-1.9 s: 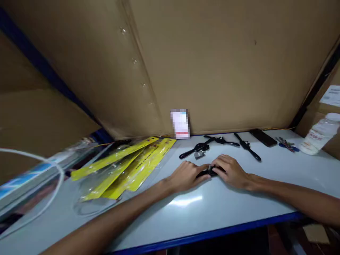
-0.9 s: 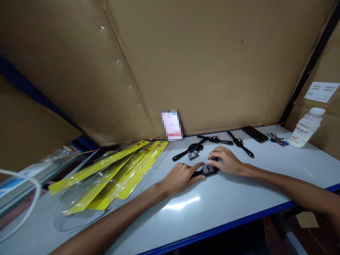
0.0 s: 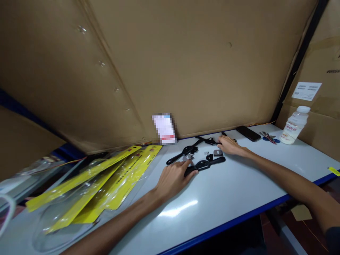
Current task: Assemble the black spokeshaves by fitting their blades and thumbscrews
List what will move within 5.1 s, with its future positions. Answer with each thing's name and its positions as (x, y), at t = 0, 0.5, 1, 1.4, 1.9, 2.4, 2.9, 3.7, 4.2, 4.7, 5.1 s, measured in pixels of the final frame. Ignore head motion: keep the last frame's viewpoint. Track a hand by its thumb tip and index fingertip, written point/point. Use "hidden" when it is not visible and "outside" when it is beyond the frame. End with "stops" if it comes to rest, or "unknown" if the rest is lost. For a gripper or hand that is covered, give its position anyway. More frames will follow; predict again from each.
black spokeshave: (210, 141) (216, 134) (205, 177) stops
silver spokeshave blade: hidden (216, 133) (205, 173) hidden hidden hidden hidden (204, 174) hidden hidden hidden
black cap with thumbscrew: hidden (215, 135) (206, 177) hidden hidden hidden hidden (204, 178) hidden hidden hidden
left hand: (195, 170)/(191, 165) (188, 163)/(192, 152) (199, 181)/(201, 174) (204, 185)/(203, 176) (204, 185)/(198, 180) (203, 185)/(204, 172) stops
right hand: (219, 145)/(218, 145) (218, 138)/(222, 143) (214, 178)/(221, 178) (203, 177)/(210, 176) (206, 177)/(206, 179) (204, 173)/(207, 175) (205, 175)/(206, 177) (210, 169)/(204, 174) (210, 170)/(202, 176) (211, 172)/(208, 180) (210, 170)/(201, 175)

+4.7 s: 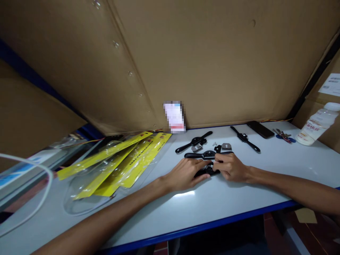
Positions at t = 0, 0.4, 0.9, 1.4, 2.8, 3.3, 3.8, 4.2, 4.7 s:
silver spokeshave blade: hidden hidden hidden hidden hidden hidden (212, 162) (225, 145) (225, 145)
black cap with thumbscrew: hidden hidden hidden hidden hidden hidden (213, 165) (227, 143) (228, 143)
left hand: (209, 176)/(211, 163) (209, 175)/(210, 165) (209, 174)/(208, 168) (209, 175)/(209, 166) (209, 174)/(208, 167) (209, 175)/(208, 165) (208, 174)/(211, 154) stops
right hand: (219, 165)/(215, 172) (218, 163)/(208, 167) (213, 165)/(209, 167) (212, 168)/(209, 166) (207, 170)/(210, 168) (209, 167)/(211, 166) (209, 163)/(210, 161) (223, 141)/(226, 146) (237, 134)/(241, 133)

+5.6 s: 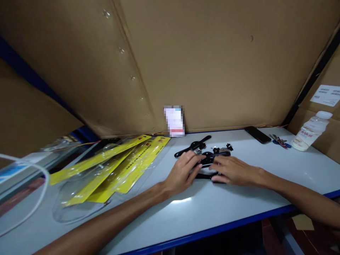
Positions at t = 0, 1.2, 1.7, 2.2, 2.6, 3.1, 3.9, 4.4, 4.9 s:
left hand: (200, 164)/(206, 158) (209, 181)/(208, 177) (209, 181)/(211, 176) stops
right hand: (214, 176)/(212, 171) (213, 172)/(220, 170) (215, 170)/(221, 174) (215, 170)/(219, 173) (214, 170)/(223, 176) (218, 171)/(220, 174) (224, 170)/(224, 176) (224, 171)/(220, 178) (226, 168)/(223, 174)

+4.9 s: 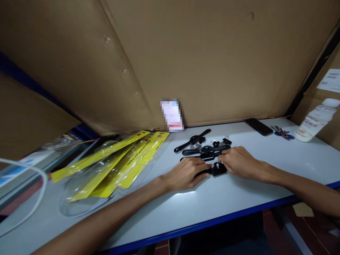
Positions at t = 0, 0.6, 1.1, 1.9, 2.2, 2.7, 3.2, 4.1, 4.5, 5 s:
silver spokeshave blade: (217, 165) hidden hidden hidden hidden (218, 162) (219, 151) (218, 154) (218, 158) (218, 158)
black cap with thumbscrew: (219, 169) (218, 169) (217, 168) (218, 167) (218, 167) (219, 163) (218, 148) (219, 146) (224, 134) (232, 133)
right hand: (226, 161)/(223, 167) (218, 166)/(217, 163) (214, 166)/(214, 165) (224, 160)/(217, 170) (223, 159)/(215, 168) (217, 168)/(214, 164) (218, 146)/(217, 149) (220, 145)/(216, 148) (227, 134)/(225, 136) (235, 132)/(233, 134)

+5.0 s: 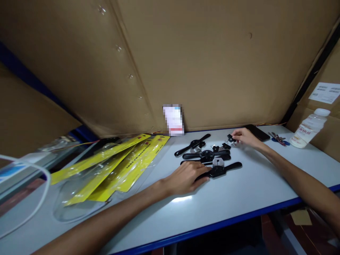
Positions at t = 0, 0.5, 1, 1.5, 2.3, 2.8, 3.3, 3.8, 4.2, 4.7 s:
left hand: (207, 178)/(211, 172) (208, 177)/(212, 171) (209, 180)/(211, 173) (210, 180)/(211, 173) (210, 180)/(210, 173) (210, 180)/(211, 173) (210, 180)/(211, 174) (211, 178)/(210, 173) (181, 133)/(178, 126) (178, 116)/(168, 114)

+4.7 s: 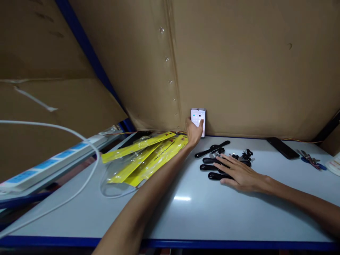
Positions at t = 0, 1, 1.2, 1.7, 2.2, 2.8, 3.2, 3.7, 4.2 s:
black spokeshave: (224, 161) (235, 161) (235, 162) (235, 162) (235, 162) (228, 163) (234, 162) (238, 161) (237, 158)
black spokeshave: (226, 168) (234, 165) (234, 166) (234, 166) (234, 166) (232, 168) (234, 168) (235, 169) (244, 163)
black spokeshave: (234, 176) (236, 167) (236, 168) (236, 168) (236, 168) (245, 174) (248, 178) (240, 178) (256, 170)
right hand: (222, 184)/(213, 165) (236, 173)/(227, 161) (236, 172)/(227, 161) (236, 173)/(228, 162) (236, 172)/(228, 162) (237, 174)/(231, 161) (248, 178)/(243, 177) (242, 175)/(243, 170) (258, 169)/(254, 164)

